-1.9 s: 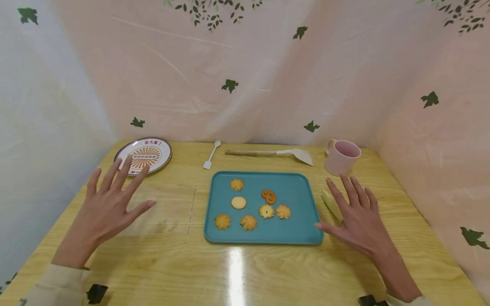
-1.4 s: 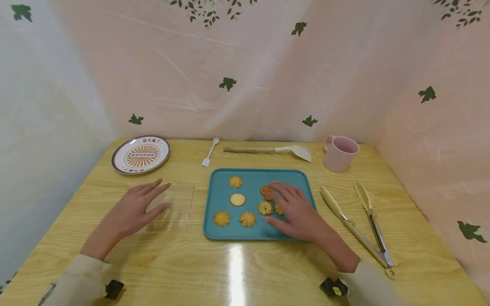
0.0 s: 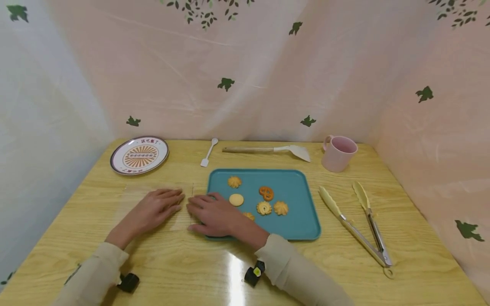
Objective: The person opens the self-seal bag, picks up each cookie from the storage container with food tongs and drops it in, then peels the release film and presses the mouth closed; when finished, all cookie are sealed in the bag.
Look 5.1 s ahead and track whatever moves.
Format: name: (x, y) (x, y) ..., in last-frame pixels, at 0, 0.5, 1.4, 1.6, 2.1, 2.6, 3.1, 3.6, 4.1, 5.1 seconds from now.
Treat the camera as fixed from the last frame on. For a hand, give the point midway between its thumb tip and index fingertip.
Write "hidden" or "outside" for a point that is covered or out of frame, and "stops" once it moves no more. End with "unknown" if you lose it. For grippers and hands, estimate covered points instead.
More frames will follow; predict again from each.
left hand: (183, 201) (183, 202) (178, 198) (175, 196) stops
right hand: (189, 216) (189, 217) (189, 219) (188, 219) (188, 219) (189, 213) (217, 202) (269, 195) (325, 196) (368, 220)

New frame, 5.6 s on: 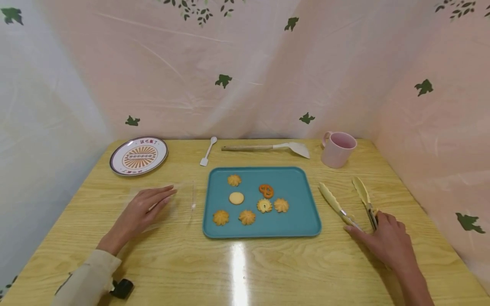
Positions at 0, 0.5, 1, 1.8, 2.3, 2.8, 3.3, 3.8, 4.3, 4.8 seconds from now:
metal food tongs with yellow tips: (360, 218) (359, 218) (358, 216) (349, 210) (333, 204) (310, 197) (292, 192) (280, 190) (273, 189) (269, 187)
right hand: (362, 222) (362, 220) (358, 223) (352, 216) (337, 215) (315, 199) (299, 194) (284, 191) (278, 190) (273, 188)

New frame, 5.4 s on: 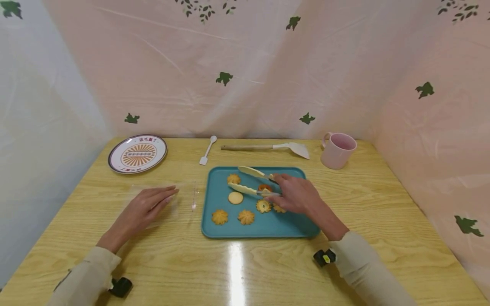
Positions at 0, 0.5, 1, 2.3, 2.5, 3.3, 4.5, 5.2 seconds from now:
metal food tongs with yellow tips: (266, 186) (265, 186) (265, 186) (264, 186) (264, 186) (251, 192) (219, 200) (210, 200)
golden flower-shaped cookie: (234, 179) (234, 179) (234, 179) (233, 179) (233, 179) (218, 188) (187, 200) (179, 200)
right hand: (270, 188) (269, 187) (269, 187) (268, 187) (268, 188) (260, 195) (230, 202) (220, 201)

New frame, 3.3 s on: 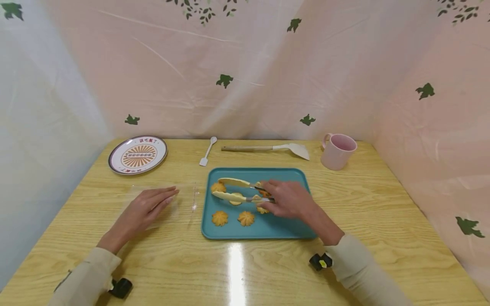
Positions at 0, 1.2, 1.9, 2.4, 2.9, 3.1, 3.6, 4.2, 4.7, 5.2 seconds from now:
metal food tongs with yellow tips: (251, 193) (220, 201) (210, 201) (206, 201) (202, 200) (201, 200) (197, 200) (204, 200) (223, 198) (251, 194)
golden flower-shaped cookie: (218, 189) (188, 201) (179, 201) (176, 202) (171, 203) (170, 204) (168, 205) stops
right hand: (260, 196) (230, 203) (220, 202) (216, 202) (211, 203) (210, 203) (207, 203) (214, 202) (234, 201) (261, 198)

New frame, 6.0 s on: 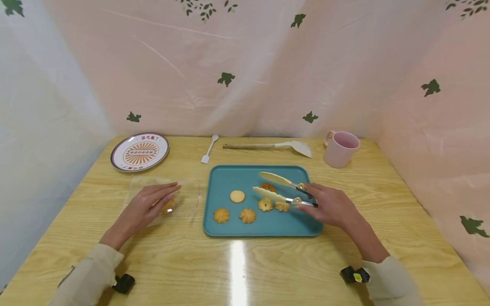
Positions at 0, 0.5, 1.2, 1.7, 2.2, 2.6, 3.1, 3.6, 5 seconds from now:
metal food tongs with yellow tips: (292, 193) (302, 195) (303, 195) (300, 194) (299, 194) (299, 194) (296, 194) (290, 192) (253, 195)
brown pretzel-shaped cookie: (268, 188) (268, 188) (268, 188) (268, 188) (267, 187) (266, 187) (263, 186) (257, 185) (220, 191)
right hand: (300, 200) (311, 199) (313, 200) (309, 199) (309, 199) (308, 200) (306, 200) (300, 197) (265, 197)

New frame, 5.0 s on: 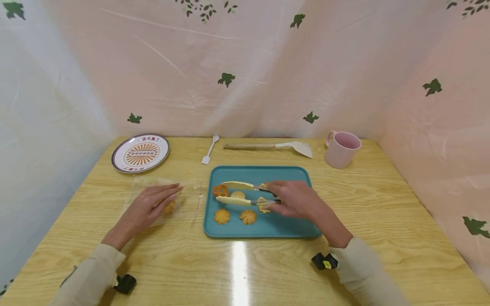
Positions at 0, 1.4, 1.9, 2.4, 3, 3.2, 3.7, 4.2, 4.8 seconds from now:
metal food tongs with yellow tips: (253, 196) (226, 198) (219, 199) (213, 200) (209, 200) (207, 200) (205, 200) (204, 200) (218, 198)
brown pretzel-shaped cookie: (220, 191) (193, 198) (186, 199) (181, 201) (177, 201) stops
right hand: (265, 198) (238, 200) (230, 201) (223, 201) (219, 202) (218, 201) (215, 202) (215, 202) (228, 201)

